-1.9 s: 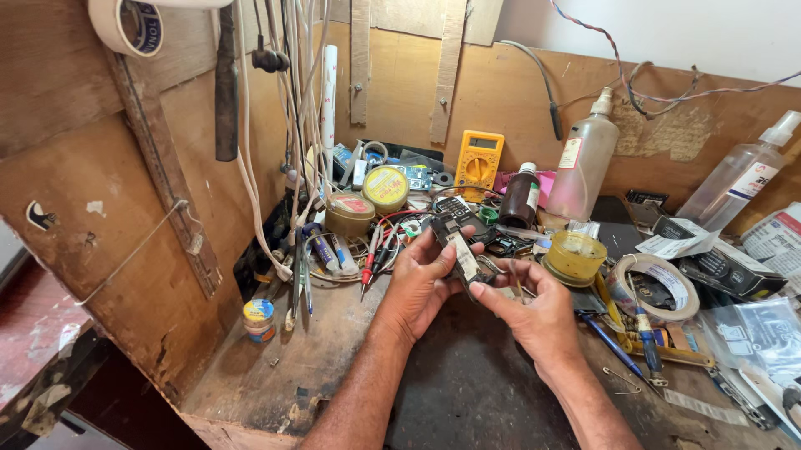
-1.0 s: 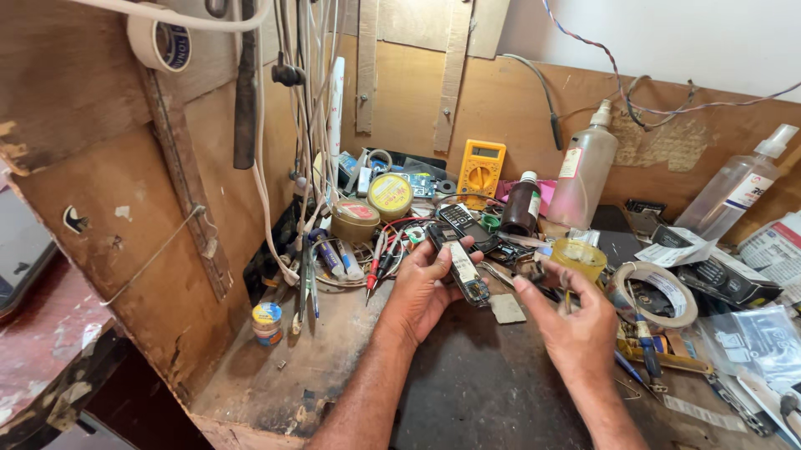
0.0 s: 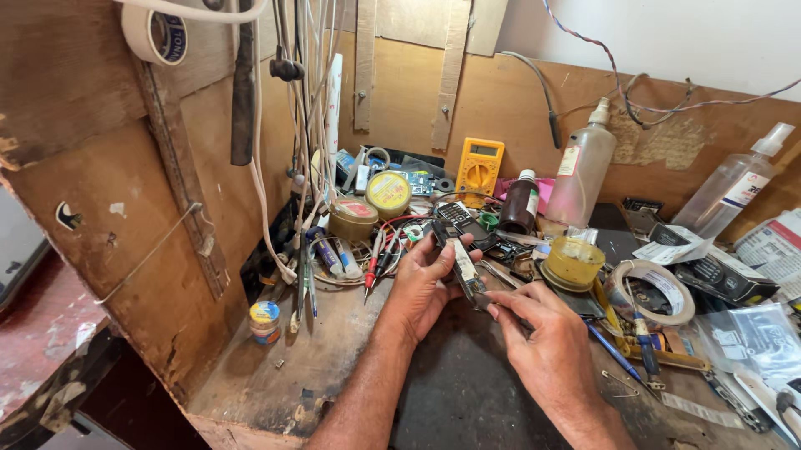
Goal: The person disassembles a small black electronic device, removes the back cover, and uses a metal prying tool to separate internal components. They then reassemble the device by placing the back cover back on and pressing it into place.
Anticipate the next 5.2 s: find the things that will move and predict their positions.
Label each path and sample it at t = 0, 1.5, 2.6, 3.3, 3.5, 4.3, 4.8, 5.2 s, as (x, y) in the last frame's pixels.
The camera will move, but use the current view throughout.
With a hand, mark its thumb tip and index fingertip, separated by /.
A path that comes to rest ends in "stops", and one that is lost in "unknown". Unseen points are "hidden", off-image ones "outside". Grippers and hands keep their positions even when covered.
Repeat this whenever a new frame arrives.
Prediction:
black phone body with white label: (461, 262) (452, 253) (451, 260) (469, 266) (471, 266) (476, 272) stops
thin metal prying blade with blue end: (498, 304) hidden hidden (519, 285) (517, 283) (536, 307) (536, 309) (512, 294)
small black phone cover piece: (477, 294) (489, 268) (485, 275) (522, 316) stops
left hand: (450, 245)/(460, 231) (464, 266)/(434, 225) (453, 279)/(435, 226) (464, 294)/(459, 227) (464, 297)/(461, 230) (462, 303)/(463, 234) (462, 301)/(450, 228) (464, 305)/(451, 230)
right hand: (491, 311)/(491, 293) (490, 300)/(487, 280) (492, 311)/(484, 290) (518, 273)/(516, 268) (518, 275)/(518, 266) (518, 284)/(514, 279) (518, 284)/(510, 281) (506, 283)/(506, 274)

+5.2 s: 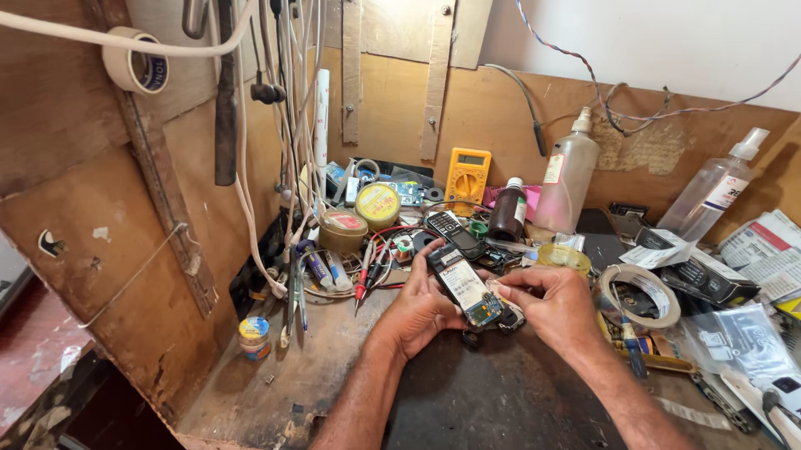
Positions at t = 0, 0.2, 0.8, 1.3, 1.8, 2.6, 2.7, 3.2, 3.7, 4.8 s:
black phone body with white label: (463, 284) (464, 285) (463, 286) (467, 281) (447, 267) (439, 261) (439, 260) (439, 260) (443, 262) (445, 263)
thin metal prying blade with blue end: (504, 301) (505, 301) (500, 298) (526, 315) (531, 314) hidden hidden hidden hidden hidden
small beige square sheet: hidden hidden hidden hidden (494, 312) (494, 312) (494, 312) (503, 309) (516, 288) (490, 294)
left hand: (457, 314)/(442, 239) (458, 314)/(443, 238) (454, 316)/(442, 240) (454, 310)/(442, 240) (438, 289)/(421, 238) (436, 282)/(411, 233) (434, 282)/(411, 234) (436, 280)/(407, 233) (437, 282)/(409, 237) (445, 283)/(411, 237)
right hand: (498, 291)/(498, 281) (501, 295)/(501, 284) (500, 293)/(502, 283) (509, 285)/(504, 287) (535, 310)/(542, 307) (509, 348)/(520, 302) (516, 326)/(522, 298) (496, 322)/(506, 298) (511, 299)/(508, 291) (501, 293)/(498, 297)

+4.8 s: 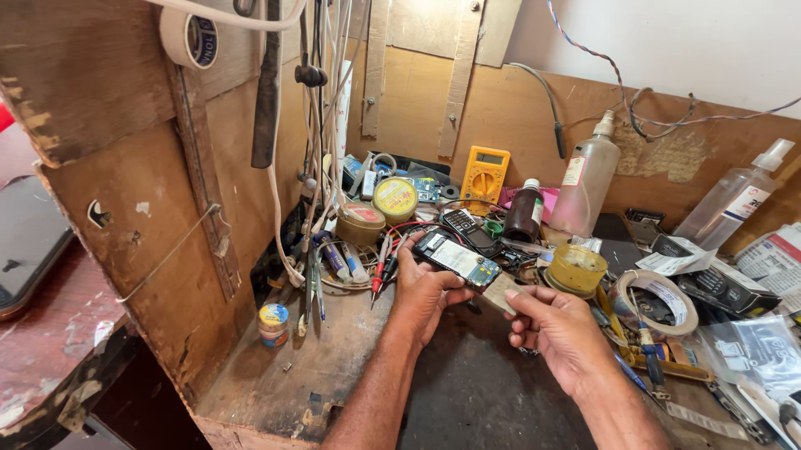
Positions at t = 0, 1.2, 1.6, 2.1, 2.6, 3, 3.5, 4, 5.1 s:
small beige square sheet: (502, 292) (507, 283) (502, 291) (499, 296) (498, 295) (499, 296) (499, 299) (500, 299) (509, 307)

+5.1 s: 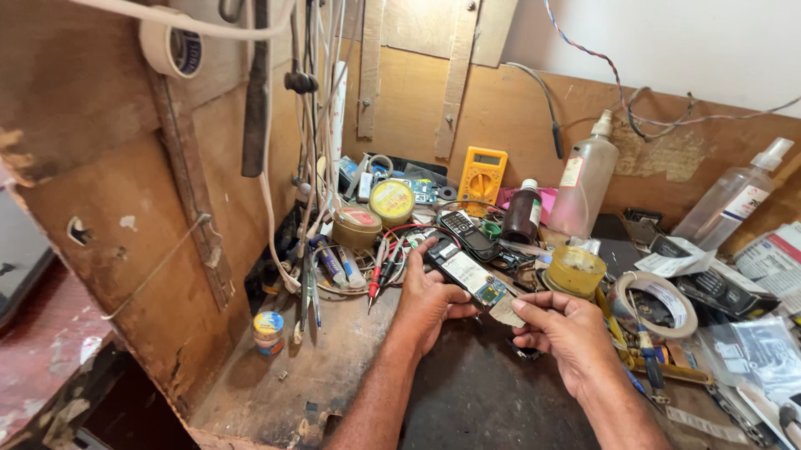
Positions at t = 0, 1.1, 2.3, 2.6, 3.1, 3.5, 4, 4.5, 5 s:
black phone body with white label: (466, 273) (444, 265) (457, 279) (460, 282) (463, 285) (464, 288) (461, 287) (467, 290) (465, 284)
thin metal prying blade with blue end: hidden (598, 378) (570, 344) (502, 285) (492, 275) (492, 278) (492, 282) (492, 285) (499, 284)
small beige square sheet: (508, 310) (488, 331) (480, 339) stops
left hand: (464, 295)/(434, 241) (445, 292)/(411, 237) (451, 304)/(427, 243) (454, 306)/(432, 242) (455, 306)/(435, 247) (458, 307)/(439, 249) (459, 310)/(440, 253) (460, 312)/(443, 253) (460, 306)/(439, 247)
right hand: (521, 304)/(519, 304) (493, 323)/(492, 319) (553, 350)/(570, 350) (519, 299)/(515, 284) (496, 288)/(499, 271) (492, 289)/(492, 274) (487, 291)/(487, 281) (490, 286)/(491, 281) (506, 284)/(507, 278)

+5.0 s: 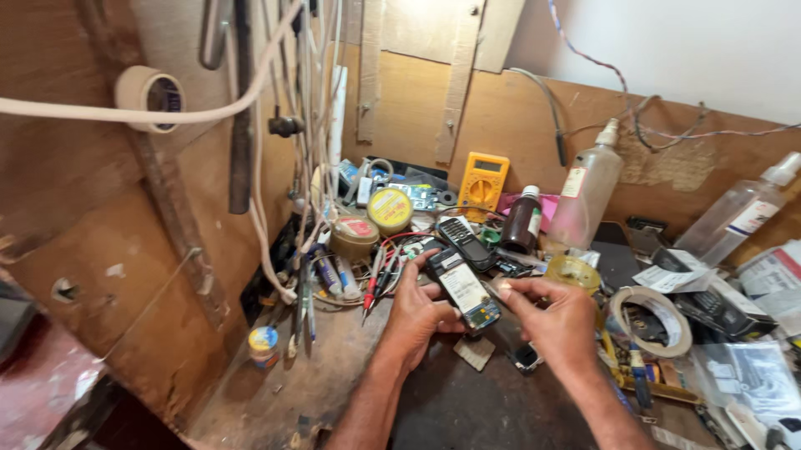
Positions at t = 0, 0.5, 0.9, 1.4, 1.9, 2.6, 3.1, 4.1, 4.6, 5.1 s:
black phone body with white label: (463, 289) (464, 290) (464, 289) (463, 290) (466, 288) (466, 286) (465, 285) (448, 279) (442, 280) (439, 282)
thin metal prying blade with blue end: (496, 291) (492, 291) (489, 291) (486, 291) (518, 315) (518, 314) (511, 311) (544, 337) (565, 354) (565, 354)
left hand: (457, 312)/(438, 251) (457, 315)/(437, 251) (462, 310)/(439, 252) (462, 312)/(440, 252) (461, 311)/(441, 251) (455, 304)/(438, 252) (456, 301)/(436, 252) (450, 299)/(417, 253) (445, 304)/(408, 254) (445, 310)/(404, 261)
right hand: (503, 290)/(505, 283) (494, 297)/(496, 283) (496, 300)/(496, 284) (494, 303)/(493, 290) (500, 294)/(497, 291) (502, 288)/(497, 289) (501, 286)/(491, 284) (467, 320)/(487, 288) (450, 323)/(474, 277) (459, 318)/(472, 280)

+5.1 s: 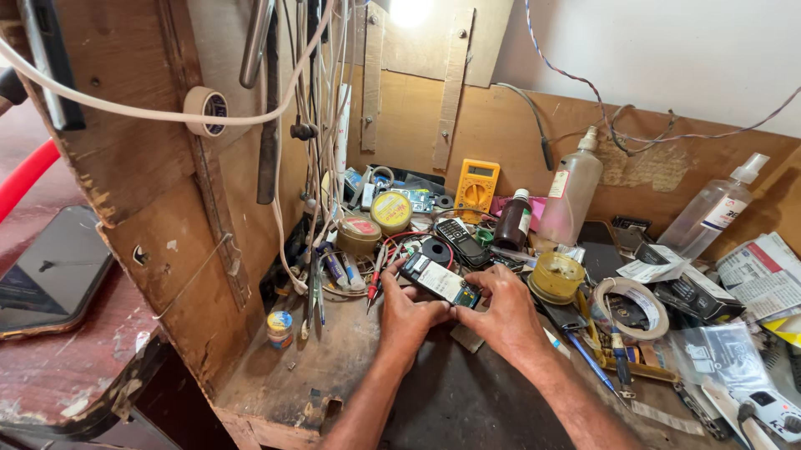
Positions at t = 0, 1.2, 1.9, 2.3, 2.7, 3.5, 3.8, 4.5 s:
black phone body with white label: (439, 280) (452, 303) (453, 303) (449, 290) (445, 294) (442, 292) (438, 277) (439, 282)
small beige square sheet: (467, 337) (467, 337) (467, 337) (467, 337) (467, 337) (467, 337) (467, 337) (482, 299)
left hand: (445, 306)/(407, 261) (439, 328)/(445, 291) (440, 332)/(436, 297) (437, 316)/(439, 275) (436, 318)/(440, 277) (430, 315)/(436, 272) (429, 299)/(426, 266) (429, 301)/(427, 268)
right hand: (458, 313)/(470, 278) (452, 322)/(460, 267) (452, 327)/(460, 259) (473, 280)/(460, 281) (458, 284)/(448, 284) (455, 287)/(447, 287) (467, 291)/(466, 289) (474, 296)/(481, 293)

